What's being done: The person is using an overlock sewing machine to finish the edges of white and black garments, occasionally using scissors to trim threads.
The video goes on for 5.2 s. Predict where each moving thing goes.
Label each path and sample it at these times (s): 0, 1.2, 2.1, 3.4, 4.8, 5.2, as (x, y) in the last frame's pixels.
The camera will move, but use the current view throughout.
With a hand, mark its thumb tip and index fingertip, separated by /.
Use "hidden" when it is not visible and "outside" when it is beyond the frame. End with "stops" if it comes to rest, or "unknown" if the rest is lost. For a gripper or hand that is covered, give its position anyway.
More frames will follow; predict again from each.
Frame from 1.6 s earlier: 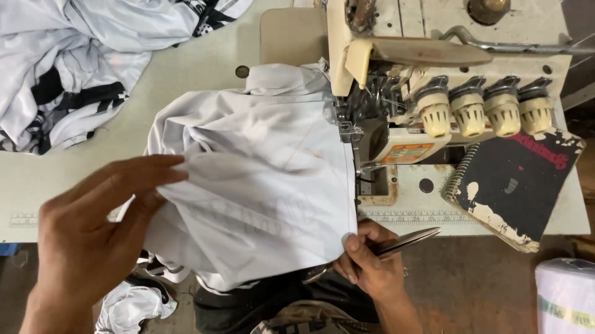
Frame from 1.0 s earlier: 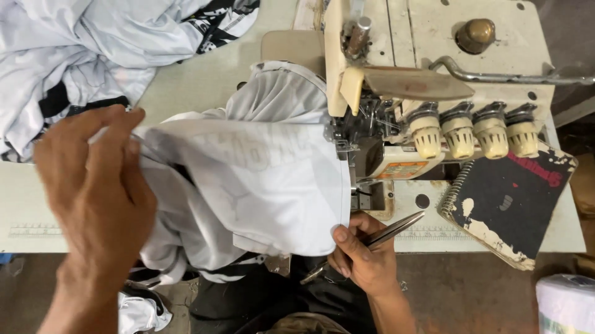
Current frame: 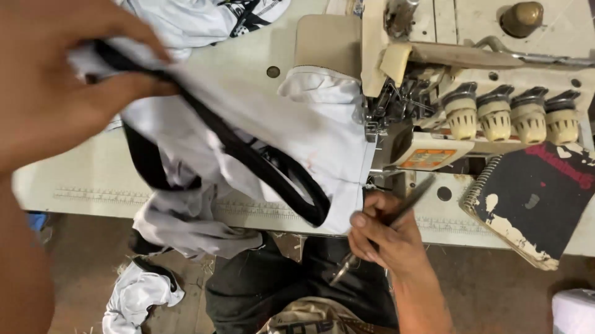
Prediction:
metal scissors: (390, 221) (394, 220) (397, 214) (409, 200) (312, 178) (323, 197)
white jersey with black trim: (256, 153) (282, 160) (279, 139) (267, 129) (196, 105) (163, 130)
left hand: (180, 80)/(164, 53) (280, 226)/(245, 130) (268, 130)/(230, 71) (342, 170)/(365, 168) (118, 40)/(82, 1) (97, 169)/(73, 139)
right hand: (354, 219)/(362, 226) (360, 211)/(367, 222) (361, 199)/(363, 191) (374, 170)/(394, 161) (264, 201)/(306, 105) (285, 211)/(300, 148)

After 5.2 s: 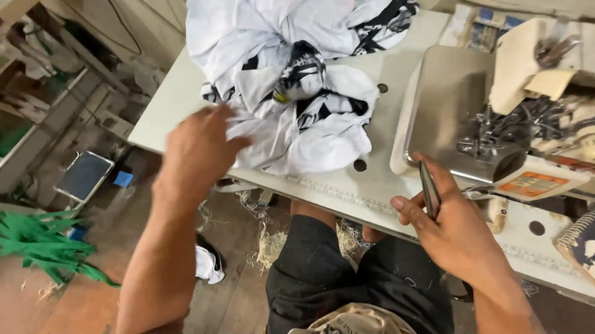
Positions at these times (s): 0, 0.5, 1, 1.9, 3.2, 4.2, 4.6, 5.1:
metal scissors: (431, 197) (449, 200) (410, 139) (477, 231) (491, 260) (483, 252) (487, 244) (490, 246)
white jersey with black trim: (302, 121) (303, 130) (326, 154) (340, 157) (384, 169) (378, 152) (377, 149) (369, 166)
left hand: (252, 140)/(239, 115) (308, 123)/(304, 123) (324, 162)/(353, 73) (480, 160)/(472, 151) (326, 178)/(349, 125) (308, 102)/(321, 73) (304, 140)/(318, 124) (295, 156)/(321, 127)
right hand: (397, 201)/(413, 154) (404, 202)/(404, 191) (362, 129)/(357, 127) (440, 210)/(443, 229) (458, 230)/(460, 237) (450, 232)/(459, 232) (454, 229)/(453, 233) (452, 229)/(455, 236)

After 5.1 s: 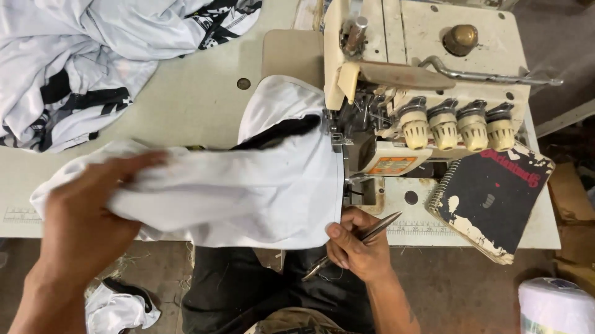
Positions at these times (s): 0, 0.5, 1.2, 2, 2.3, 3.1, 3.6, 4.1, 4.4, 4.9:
metal scissors: (364, 237) (362, 235) (359, 226) (370, 219) (366, 207) (398, 188) (388, 182) (274, 178) (325, 206) (194, 259)
white jersey with black trim: (228, 186) (241, 182) (219, 161) (215, 174) (209, 170) (197, 176) (187, 199) (161, 137) (138, 160) (134, 203)
left hand: (132, 198)/(149, 157) (200, 223)/(206, 174) (318, 261)/(295, 185) (313, 224)/(326, 211) (309, 203)/(322, 197) (311, 215)/(297, 171) (249, 284)/(266, 261) (115, 105)/(70, 126) (113, 285)/(94, 266) (150, 193)/(151, 196)
right hand: (330, 228)/(334, 235) (330, 225)/(333, 232) (326, 202)/(328, 203) (334, 189)/(332, 205) (334, 179)/(330, 209) (380, 195)/(406, 211) (347, 169)/(372, 179) (258, 177)/(265, 171) (298, 217)/(316, 172) (148, 288)/(178, 224)

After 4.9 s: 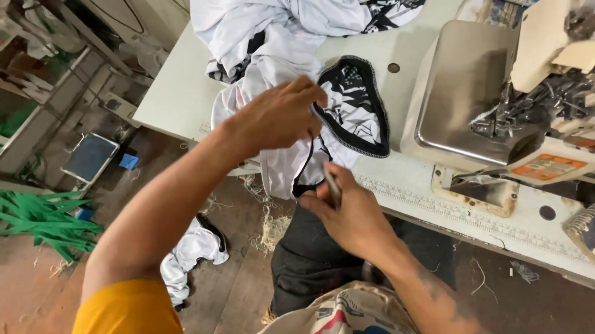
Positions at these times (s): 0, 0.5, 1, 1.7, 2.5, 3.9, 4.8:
metal scissors: (335, 193) (456, 212) (494, 226) (495, 242) (489, 235) (489, 241) (490, 229)
white jersey with black trim: (293, 139) (342, 145) (384, 118) (399, 123) (401, 115) (400, 122) (399, 112)
left hand: (311, 132)/(311, 135) (450, 116)/(455, 130) (495, 163)/(493, 135) (368, 181)/(401, 114) (380, 169)/(385, 54) (359, 158)/(358, 101) (311, 45)/(292, 72)
right hand: (302, 200)/(324, 164) (430, 195)/(407, 172) (459, 193)/(453, 191) (463, 215)/(458, 231) (460, 207)/(456, 223) (459, 213)/(459, 228) (460, 204)/(461, 221)

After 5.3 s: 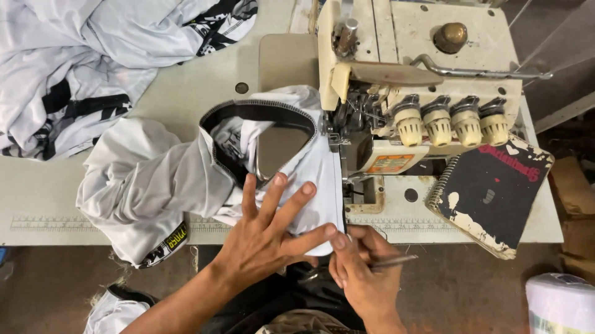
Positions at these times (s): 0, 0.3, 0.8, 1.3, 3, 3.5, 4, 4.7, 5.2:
metal scissors: (374, 265) (363, 233) (341, 288) (366, 192) (324, 274) (81, 39) (282, 157) (272, 261) (357, 239)
white jersey with black trim: (205, 176) (203, 178) (188, 163) (201, 179) (94, 331) stops
white jersey with black trim: (153, 32) (153, 32) (153, 32) (153, 32) hidden outside (101, 150) (142, 192) (159, 189)
left hand: (331, 263)/(332, 229) (314, 226)/(322, 215) (289, 163)/(315, 139) (270, 226)/(230, 169) unknown
right hand: (333, 238)/(337, 250) (329, 203)/(335, 217) (327, 281)/(317, 291) (346, 202)/(377, 208) (278, 288)/(278, 245) outside (229, 184)/(237, 171) (245, 287)/(252, 290) (316, 232)/(329, 256)

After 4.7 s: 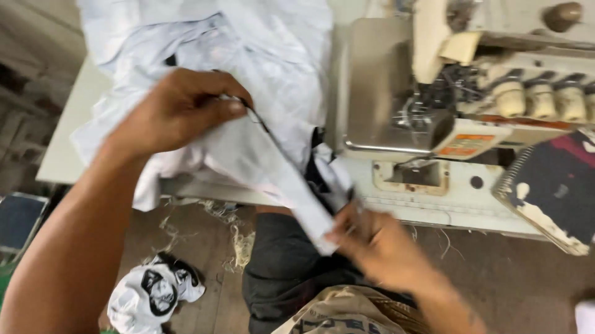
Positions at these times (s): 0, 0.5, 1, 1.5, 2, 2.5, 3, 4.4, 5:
metal scissors: (353, 218) (435, 205) (457, 197) (442, 216) (444, 229) (442, 224) (436, 221) (435, 211) (421, 200)
white jersey with black trim: (237, 153) (258, 148) (278, 137) (281, 144) (283, 157) (289, 151) (297, 147) (290, 165) (291, 152)
left hand: (243, 109)/(251, 109) (411, 136)/(409, 128) (423, 130)/(423, 111) (346, 230)/(316, 126) (379, 263)/(347, 203) (344, 211)/(311, 134) (261, 104)/(273, 83) (281, 195)/(281, 134) (383, 224)/(356, 145)
right hand: (328, 237)/(333, 242) (396, 196)/(405, 220) (415, 181)/(417, 206) (406, 201)/(403, 212) (408, 217)/(410, 229) (405, 208)/(410, 215) (403, 206)/(405, 220) (399, 205)/(402, 201) (391, 184)/(389, 173)

